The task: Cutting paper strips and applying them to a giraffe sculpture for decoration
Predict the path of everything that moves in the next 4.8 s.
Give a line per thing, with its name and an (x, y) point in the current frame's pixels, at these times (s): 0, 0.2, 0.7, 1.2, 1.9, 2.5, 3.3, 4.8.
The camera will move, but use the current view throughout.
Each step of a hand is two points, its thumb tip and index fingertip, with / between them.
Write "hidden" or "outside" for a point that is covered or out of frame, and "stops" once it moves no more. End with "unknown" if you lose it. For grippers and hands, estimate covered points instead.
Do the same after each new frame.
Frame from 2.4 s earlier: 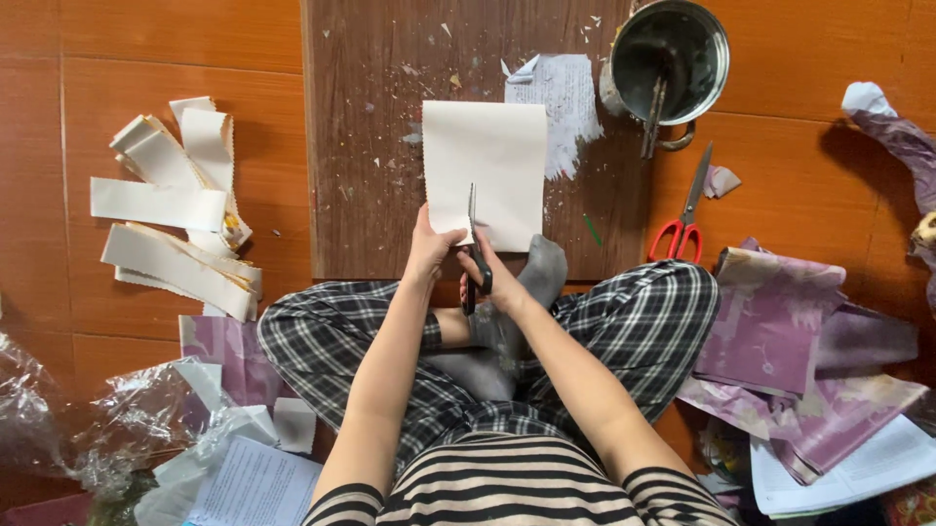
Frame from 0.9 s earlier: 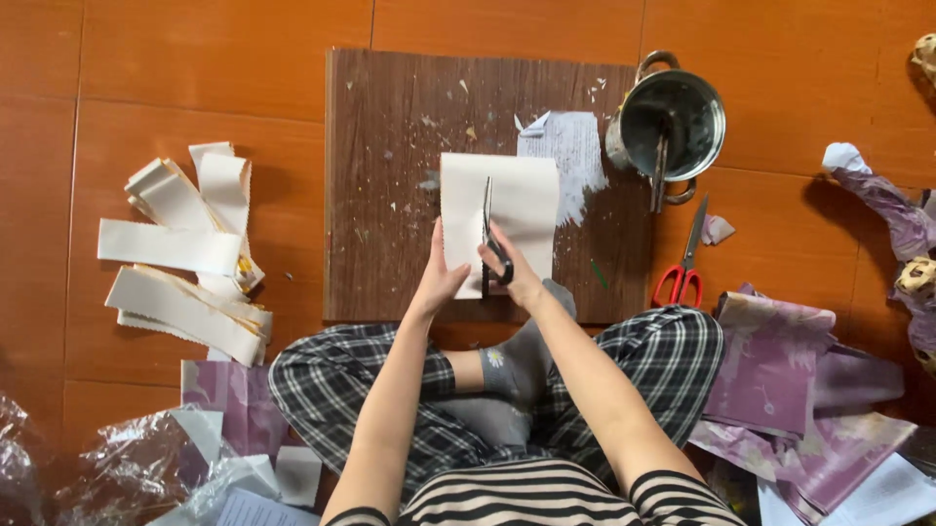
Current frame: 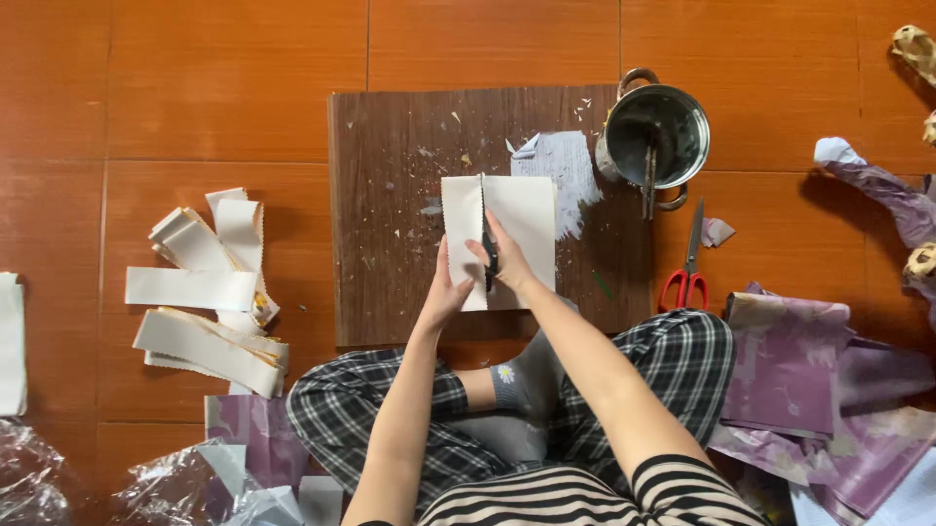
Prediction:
black-handled pinking shears: (487, 237) (489, 220) (516, 275) (553, 299) (561, 264) (554, 261) (469, 345) (454, 321)
folded cream paper stack: (505, 241) (513, 242) (511, 243) (511, 243) (511, 243) (511, 250) (419, 226) (437, 257)
folded cream paper strip bundle: hidden (464, 244) (274, 260) (194, 359) (185, 370) stops
left hand: (472, 280)/(442, 230) (476, 282)/(445, 230) (318, 294)/(245, 275) (231, 346)/(162, 364) (480, 293)/(465, 283) (507, 300)/(479, 281) (437, 281)/(406, 264) (436, 282)/(404, 246)
right hand: (462, 242)/(482, 206) (464, 217)/(485, 193) (503, 280)/(507, 245) (537, 302)/(551, 270) (537, 272)/(555, 240) (534, 269)/(550, 234) (457, 370)/(459, 323) (439, 326)/(453, 299)

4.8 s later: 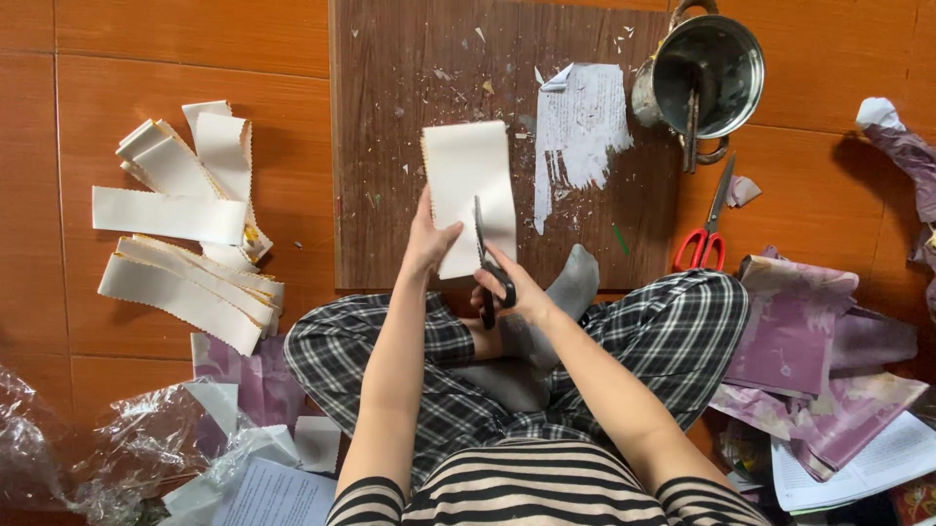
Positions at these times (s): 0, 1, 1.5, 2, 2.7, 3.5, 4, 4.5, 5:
black-handled pinking shears: (486, 266) (483, 246) (487, 228) (487, 209) (491, 188) (519, 254) (511, 243) (516, 248) (644, 244)
folded cream paper stack: (469, 196) (474, 206) (482, 204) (497, 200) (512, 192) (491, 193) (392, 165) (177, 305) (194, 298)
folded cream paper strip bundle: hidden hidden hidden (465, 205) (463, 204) (170, 317) (170, 317) hidden hidden
left hand: (466, 224)/(431, 181) (471, 235)/(439, 186) (473, 235)/(446, 185) (475, 239)/(451, 185) (473, 234)/(449, 186) (486, 225)/(464, 204) (396, 179)/(380, 159) (218, 299)/(155, 319) (258, 239)/(249, 227)
right hand: (472, 271)/(483, 243) (460, 249)/(481, 215) (462, 237)/(487, 201) (462, 218)/(491, 177) (468, 196)/(492, 160) (500, 241)/(504, 236) (502, 229)/(509, 236) (505, 235)/(512, 243) (631, 229)/(653, 219)

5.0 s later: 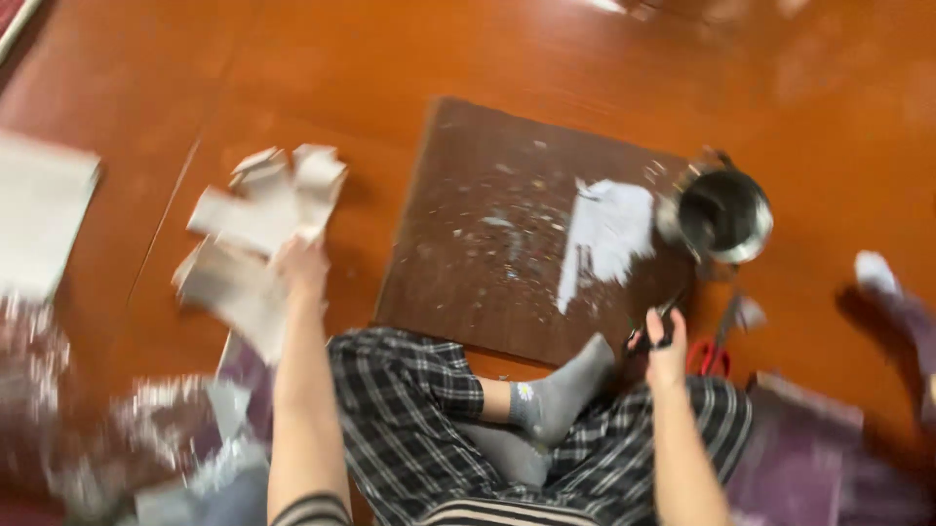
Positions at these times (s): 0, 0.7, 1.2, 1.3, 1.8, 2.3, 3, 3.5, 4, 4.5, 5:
black-handled pinking shears: (660, 324) (705, 299) stops
long yellow and white paper strip: (252, 222) (321, 205) (520, 332) (530, 335) (661, 388) (598, 502) (585, 475) stops
left hand: (318, 252)/(313, 240) (359, 251)/(363, 234) (501, 339)/(501, 349) (523, 342)/(521, 342) (578, 451)/(591, 433) (570, 453)/(586, 426) (492, 341)/(479, 343) (472, 360)/(467, 355) (490, 353)/(476, 349) (491, 350)/(475, 352) (495, 358)/(483, 356)
right hand: (649, 308)/(670, 305) (605, 316)/(611, 305) (528, 374)/(545, 358) (494, 401)/(558, 338) (720, 462)/(710, 414) outside outside outside outside outside outside

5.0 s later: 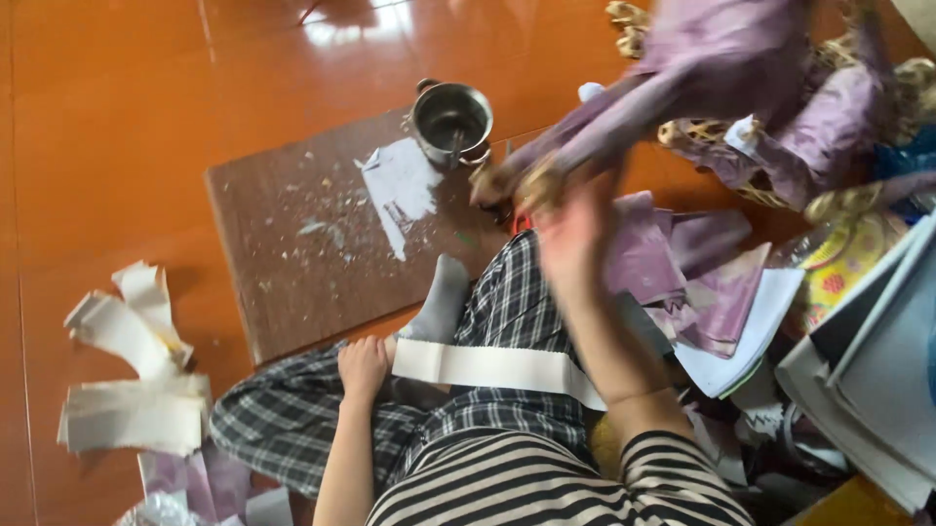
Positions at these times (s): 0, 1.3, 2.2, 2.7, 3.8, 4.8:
black paper sheet: (643, 324) (643, 324) (643, 324) (630, 322) (370, 301) (265, 287)
purple-wrapped bamboo giraffe sculpture: (717, 51) (271, 183) (266, 208) stops
left hand: (384, 336)/(377, 342) (318, 300)/(324, 285) (313, 342)/(328, 337) (348, 336)/(362, 324) (382, 337)/(355, 322) (320, 347)/(337, 337)
right hand: (606, 154)/(580, 156) (575, 297)/(576, 301) (597, 359)/(602, 359) (611, 338)/(622, 347) (449, 302)/(450, 292) (399, 300)/(395, 279)

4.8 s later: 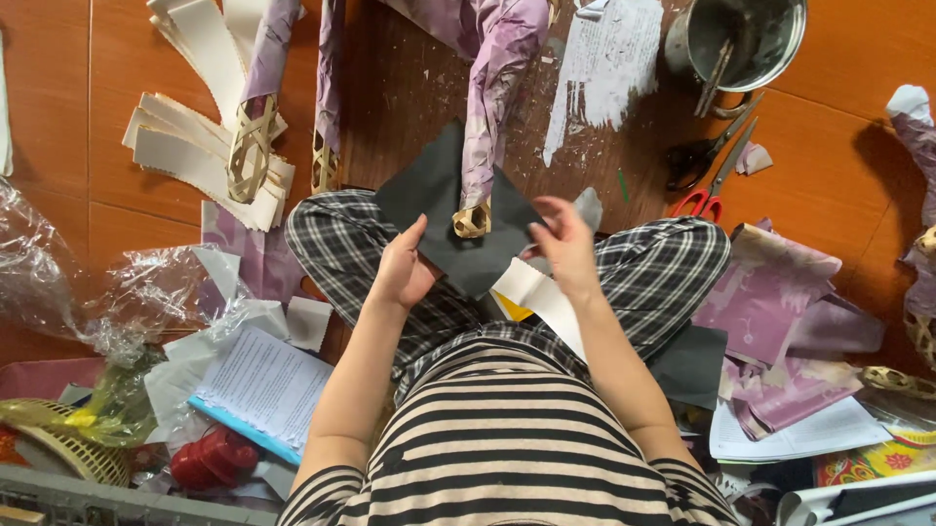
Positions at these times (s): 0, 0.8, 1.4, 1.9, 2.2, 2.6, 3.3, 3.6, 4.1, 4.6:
long yellow and white paper strip: (548, 300) (548, 300) (548, 300) (548, 300) (548, 300) (548, 300) (574, 318) (528, 265) (568, 231) (746, 136)
black paper sheet: (456, 216) (450, 207) (482, 213) (497, 213) (488, 207) (478, 208) (474, 201) (472, 200) (471, 198) (465, 203)
purple-wrapped bamboo giraffe sculpture: (446, 18) (446, 18) (446, 18) (446, 18) (446, 18) (446, 18) (455, 26) outside outside outside
left hand: (423, 218)/(442, 213) (470, 224)/(449, 207) (502, 178)/(472, 148) (507, 198)/(478, 156) (506, 187)/(483, 158) (506, 188)/(488, 160) (497, 176)/(483, 177) (493, 171)/(480, 178) (486, 170)/(473, 174) (478, 169)/(465, 176)
right hand: (531, 230)/(540, 202) (482, 192)/(487, 199) (473, 176)/(482, 180) (509, 259)/(500, 236) (491, 203)/(497, 196) (489, 196)/(483, 185) (495, 283)/(511, 246) (544, 254)/(549, 258) (609, 181)/(604, 171) (784, 4)/(783, 5)

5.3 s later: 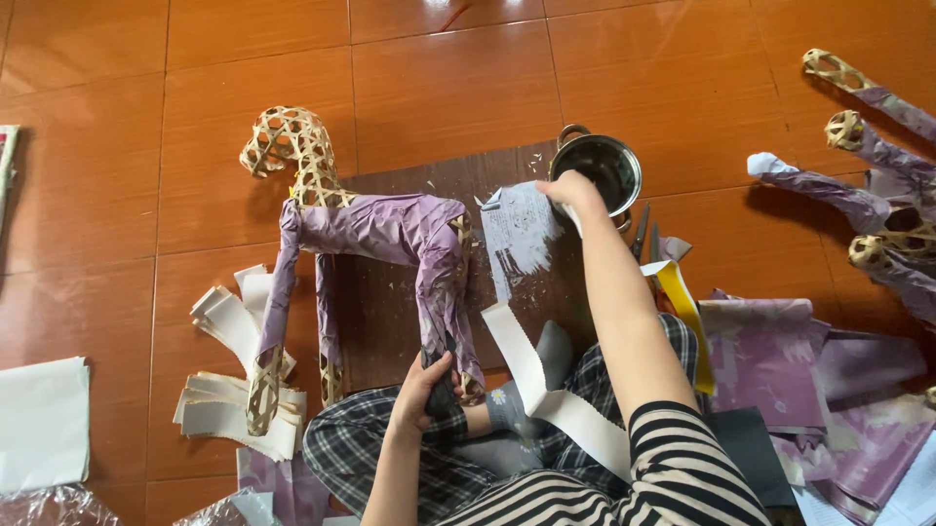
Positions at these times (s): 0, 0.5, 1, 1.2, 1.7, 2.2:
long yellow and white paper strip: (661, 272) (585, 261) (527, 351) (517, 344) (524, 324) (523, 344)
left hand: (452, 352)/(444, 358) (459, 342)/(453, 342) (408, 338)/(415, 331) (371, 381)/(415, 373) (425, 372)/(427, 373) (423, 370)/(425, 374)
right hand: (526, 186)/(557, 194) (557, 205)/(545, 185) (456, 377)/(436, 361) (446, 383)/(424, 370) (480, 381)/(480, 403) (458, 366)/(475, 369)

